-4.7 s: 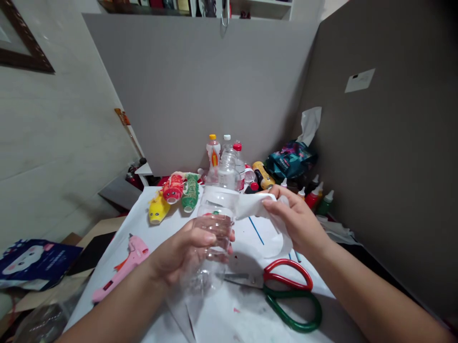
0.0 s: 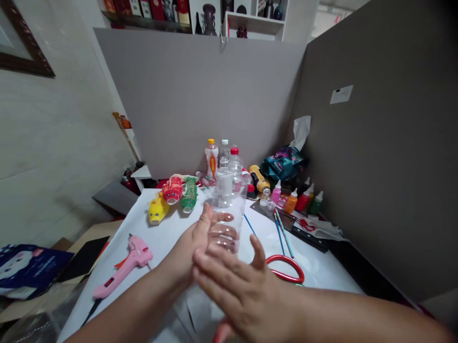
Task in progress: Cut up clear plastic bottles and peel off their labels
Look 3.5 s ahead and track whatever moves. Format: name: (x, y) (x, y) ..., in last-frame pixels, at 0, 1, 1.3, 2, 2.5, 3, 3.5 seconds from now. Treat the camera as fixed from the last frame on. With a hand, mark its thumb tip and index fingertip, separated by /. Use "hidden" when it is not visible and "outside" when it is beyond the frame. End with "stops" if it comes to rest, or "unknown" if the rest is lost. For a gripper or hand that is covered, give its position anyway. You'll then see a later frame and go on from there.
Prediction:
clear plastic bottle: (226, 224) (247, 224) (237, 207) (239, 185) stops
tea bottle with white leaf-print label: (225, 184) (225, 184) (225, 184) (225, 184) (225, 184) (221, 186) (214, 210)
left hand: (213, 205)/(231, 219) (210, 215)/(207, 237) (200, 205)/(188, 229) (183, 199)/(188, 190) (198, 204)/(200, 210) (199, 204)/(197, 206) (205, 207)/(190, 195)
right hand: (209, 342)/(195, 273) (264, 197)/(262, 188) (236, 202)/(246, 183) (236, 191)/(245, 165) (222, 165)/(216, 156) (217, 165)/(217, 161) (252, 197)/(252, 186)

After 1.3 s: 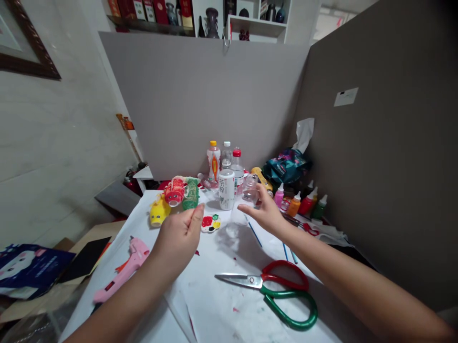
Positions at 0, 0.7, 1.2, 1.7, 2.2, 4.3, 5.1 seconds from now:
clear plastic bottle: (241, 212) (242, 189) (246, 190) stops
tea bottle with white leaf-print label: (227, 187) (227, 187) (227, 187) (224, 188) (217, 214) hidden (217, 214)
left hand: (203, 208)/(191, 233) (186, 202)/(190, 193) (201, 207)/(202, 213) (202, 208)/(199, 209) (208, 211)/(193, 198) (232, 278)/(248, 243) (229, 237)/(238, 215)
right hand: (239, 205)/(249, 185) (239, 194)/(248, 167) (225, 167)/(219, 159) (219, 167)/(220, 164) (256, 202)/(256, 190) unknown

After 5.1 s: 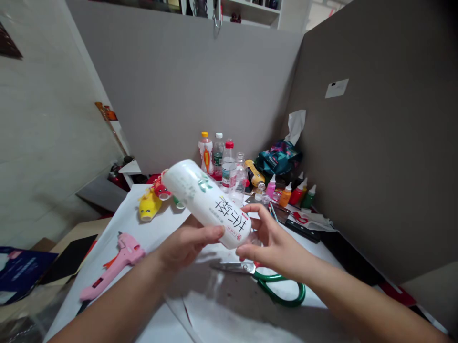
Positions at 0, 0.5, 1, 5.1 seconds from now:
tea bottle with white leaf-print label: (209, 205) (220, 270) (226, 281) (206, 303)
scissors with red and green handles: (262, 274) (262, 274) (262, 274) (286, 243)
left hand: (222, 226)/(230, 206) (197, 218)/(242, 232) (238, 257)/(247, 249) (238, 255)/(243, 264)
right hand: (237, 255)/(239, 213) (269, 239)/(264, 210) (249, 228)/(235, 212) (269, 249)/(259, 246)

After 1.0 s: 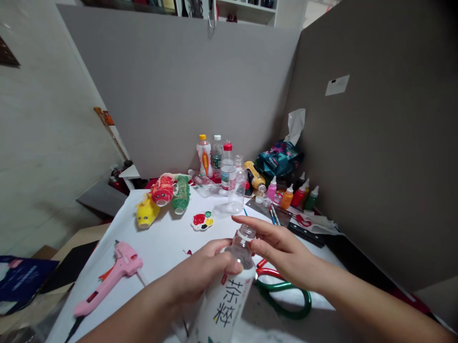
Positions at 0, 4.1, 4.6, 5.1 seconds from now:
tea bottle with white leaf-print label: (225, 297) (203, 328) (195, 312) (198, 205)
scissors with red and green handles: (268, 282) (291, 251) (277, 252) (272, 244)
left hand: (238, 270)/(248, 260) (238, 271)/(244, 280) (223, 252)/(228, 262) (209, 267)/(221, 213)
right hand: (249, 239)/(234, 220) (272, 261)/(261, 256) (255, 276)/(260, 271) (249, 254)/(247, 247)

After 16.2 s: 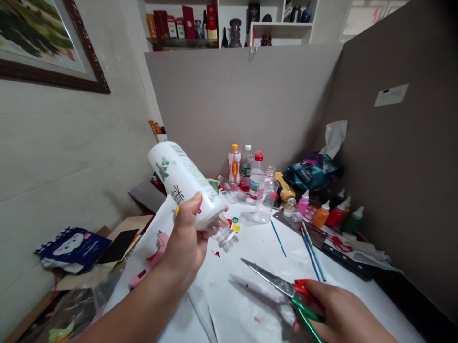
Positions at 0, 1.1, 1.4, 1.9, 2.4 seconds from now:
tea bottle with white leaf-print label: (188, 189) (191, 191) (194, 191) (195, 192) (211, 192)
scissors with red and green handles: (293, 295) (265, 281) stops
left hand: (202, 193)/(208, 194) (228, 205)/(223, 204) (233, 205)/(227, 205) (235, 206)/(225, 204) (264, 232)/(252, 210)
right hand: (309, 314)/(308, 313) (260, 263)/(245, 258) (261, 261)/(246, 260) (262, 251)/(255, 248) (263, 248)/(261, 230)

